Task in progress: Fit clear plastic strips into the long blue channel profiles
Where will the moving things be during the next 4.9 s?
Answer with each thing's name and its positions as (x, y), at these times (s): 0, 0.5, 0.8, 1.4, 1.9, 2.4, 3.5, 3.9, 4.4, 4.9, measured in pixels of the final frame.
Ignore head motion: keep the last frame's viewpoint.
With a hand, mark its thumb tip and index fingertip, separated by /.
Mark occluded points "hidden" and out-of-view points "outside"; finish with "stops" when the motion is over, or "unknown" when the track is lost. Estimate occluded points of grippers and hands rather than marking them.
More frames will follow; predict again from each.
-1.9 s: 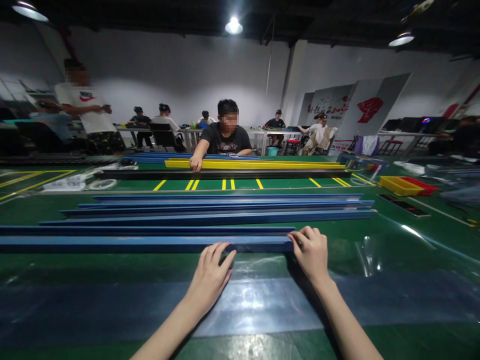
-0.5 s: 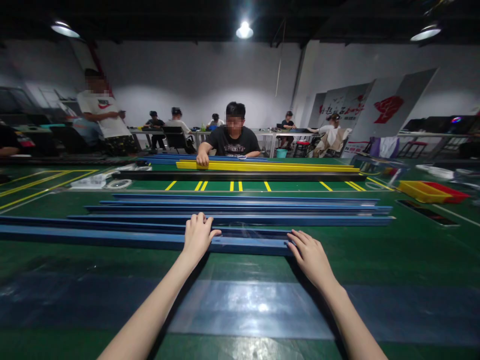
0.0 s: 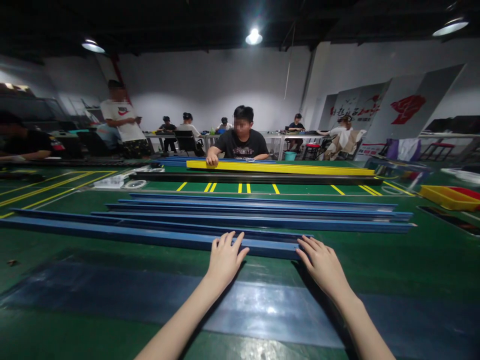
clear plastic strip: (180, 256) (183, 256) (185, 253) (187, 251) (190, 250) stops
left hand: (245, 248)/(243, 234) (242, 242)/(235, 234) (267, 260)/(265, 243) (247, 251)/(246, 243) (256, 260)/(257, 245) (243, 248)/(242, 241) (242, 248)/(241, 240) (241, 246)/(239, 238) (254, 260)/(255, 245) (242, 248)/(241, 240)
right hand: (298, 250)/(296, 241) (284, 256)/(284, 243) (275, 261)/(275, 242) (298, 248)/(298, 248) (276, 262)/(273, 247) (288, 251)/(286, 243) (282, 255)/(279, 244) (288, 251)/(288, 251) (277, 260)/(273, 247) (293, 249)/(291, 245)

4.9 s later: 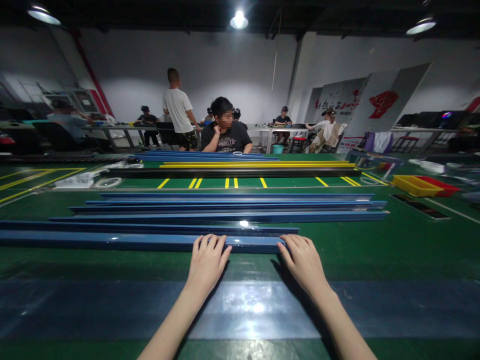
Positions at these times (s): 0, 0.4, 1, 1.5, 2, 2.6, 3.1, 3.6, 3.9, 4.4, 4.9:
long blue channel profile: (159, 242) (159, 242) (155, 242) (155, 243) (159, 242) (160, 241) (164, 242) (170, 242) stops
clear plastic strip: (169, 255) (169, 255) (165, 256) (166, 257) (170, 254) (171, 253) (174, 252) (179, 250) stops
left hand: (228, 246)/(227, 238) (238, 256)/(240, 244) (241, 258)/(244, 245) (254, 257)/(254, 243) (283, 259)/(282, 242) (279, 256)/(279, 240) (279, 255)/(279, 241) (278, 254)/(275, 239) (276, 253)/(272, 239) stops
right hand: (280, 244)/(278, 240) (279, 245)/(277, 243) (307, 236)/(304, 245) (304, 235)/(305, 249) stops

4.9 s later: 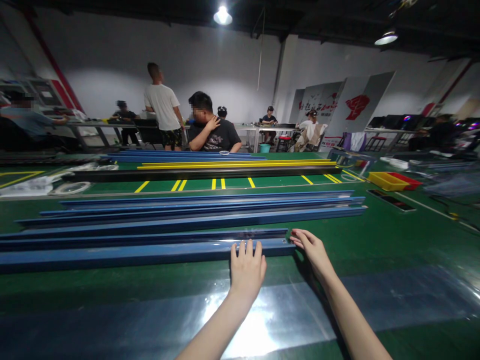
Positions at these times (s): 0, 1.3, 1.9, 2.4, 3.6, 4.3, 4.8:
left hand: (262, 255)/(261, 244) (258, 257)/(258, 242) (258, 257)/(258, 241) (258, 257)/(259, 240) (255, 255)/(255, 248) (252, 253)/(251, 250) (251, 252)/(249, 250)

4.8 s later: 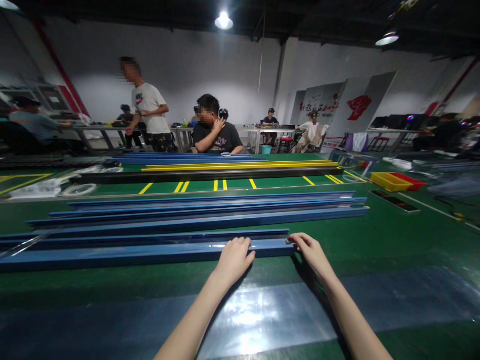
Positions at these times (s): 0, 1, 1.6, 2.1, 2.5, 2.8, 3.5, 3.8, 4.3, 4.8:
long blue channel profile: (150, 254) (150, 255) (161, 255) (165, 254) stops
long blue channel profile: (149, 239) (149, 239) (160, 239) stops
clear plastic strip: (161, 250) (162, 250) (169, 250) (173, 249) stops
right hand: (292, 235)/(289, 240) (280, 248)/(276, 250) (303, 247)/(299, 247) (285, 253)/(291, 249) (283, 250)/(282, 247) stops

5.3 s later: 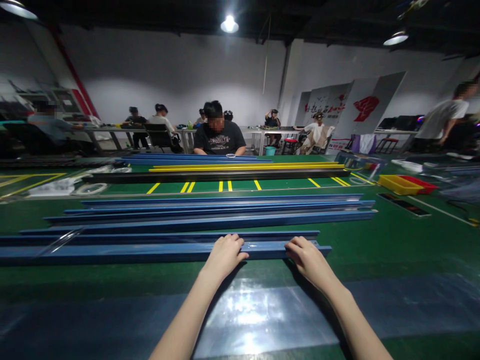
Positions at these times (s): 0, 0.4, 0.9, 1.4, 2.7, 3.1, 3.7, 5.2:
long blue channel profile: (173, 252) (165, 252) (160, 252) stops
long blue channel profile: (169, 238) (169, 238) (157, 239) stops
clear plastic strip: (180, 248) (173, 249) (169, 248) stops
left hand: (246, 254)/(243, 249) (234, 253)/(230, 250) (225, 256)/(223, 252) stops
right hand: (290, 251)/(285, 254) (287, 251)/(284, 251) (260, 253)/(263, 248) (260, 251)/(261, 251) (262, 250)/(264, 254) stops

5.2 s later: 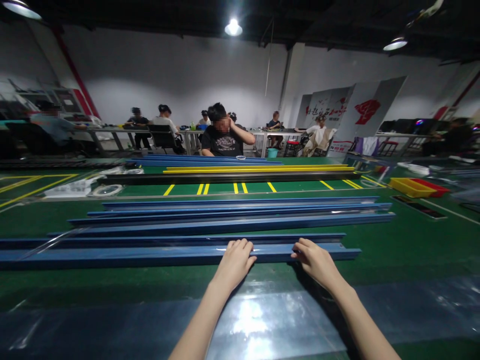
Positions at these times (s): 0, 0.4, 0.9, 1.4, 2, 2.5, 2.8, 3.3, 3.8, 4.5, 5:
long blue channel profile: (191, 256) (195, 256) (203, 255) stops
long blue channel profile: (187, 240) (190, 240) (196, 240) stops
left hand: (255, 256)/(253, 255) (252, 258)/(249, 253) (247, 257)/(245, 253) stops
right hand: (295, 251)/(295, 256) (304, 251)/(303, 255) (314, 252)/(312, 252) (284, 256)/(290, 255) (280, 253)/(285, 257) stops

